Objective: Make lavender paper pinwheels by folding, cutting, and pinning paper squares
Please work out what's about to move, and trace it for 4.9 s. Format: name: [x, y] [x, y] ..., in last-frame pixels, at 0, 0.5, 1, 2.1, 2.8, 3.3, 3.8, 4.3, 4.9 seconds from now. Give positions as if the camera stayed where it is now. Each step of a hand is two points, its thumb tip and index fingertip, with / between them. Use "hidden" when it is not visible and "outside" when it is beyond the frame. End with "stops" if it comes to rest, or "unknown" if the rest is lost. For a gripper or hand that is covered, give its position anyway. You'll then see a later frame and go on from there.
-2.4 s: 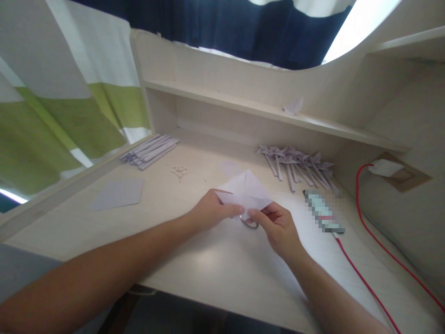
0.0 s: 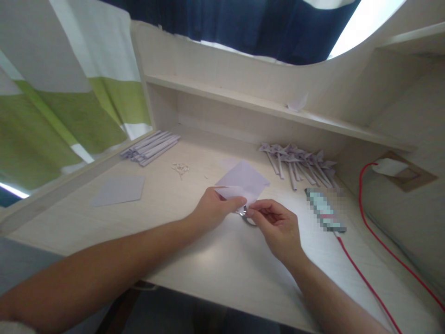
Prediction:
lavender paper square with diagonal cuts: [241, 185] [241, 185] [245, 186] [248, 186] [242, 191] [238, 195] stops
left hand: [246, 201]/[242, 205] [246, 201]/[240, 206] [245, 191]/[239, 197] [245, 193]/[241, 193] [243, 199]/[241, 198] stops
right hand: [248, 212]/[250, 210] [248, 211]/[251, 209] [248, 210]/[258, 209] [255, 203]/[259, 207] [250, 209]/[253, 215] [248, 212]/[252, 213] [253, 214]/[251, 212] stops

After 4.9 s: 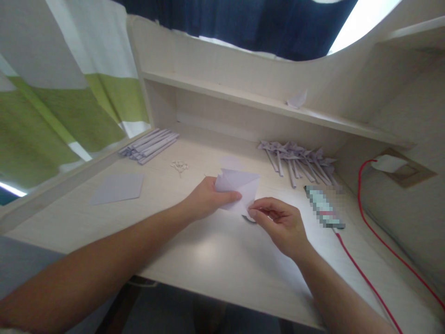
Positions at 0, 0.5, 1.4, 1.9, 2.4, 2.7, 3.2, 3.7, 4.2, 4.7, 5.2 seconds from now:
lavender paper square with diagonal cuts: [236, 191] [237, 191] [236, 191] [238, 192] [237, 192] [238, 198] [239, 206] [241, 196] [235, 190] stops
left hand: [242, 196]/[240, 193] [243, 197]/[240, 193] [242, 196]/[240, 192] [244, 196]/[243, 190] [243, 197]/[241, 192] [242, 205]/[241, 201] [239, 209]/[236, 205] [244, 200]/[240, 201] [241, 193]/[238, 191] stops
right hand: [250, 212]/[250, 210] [250, 211]/[251, 208] [251, 209]/[254, 208] [252, 208]/[259, 206] [251, 207]/[260, 204] [257, 202]/[264, 197] [250, 208]/[253, 214] [248, 207]/[254, 217] [253, 213]/[253, 200] [250, 211]/[249, 210] [249, 212]/[247, 209]

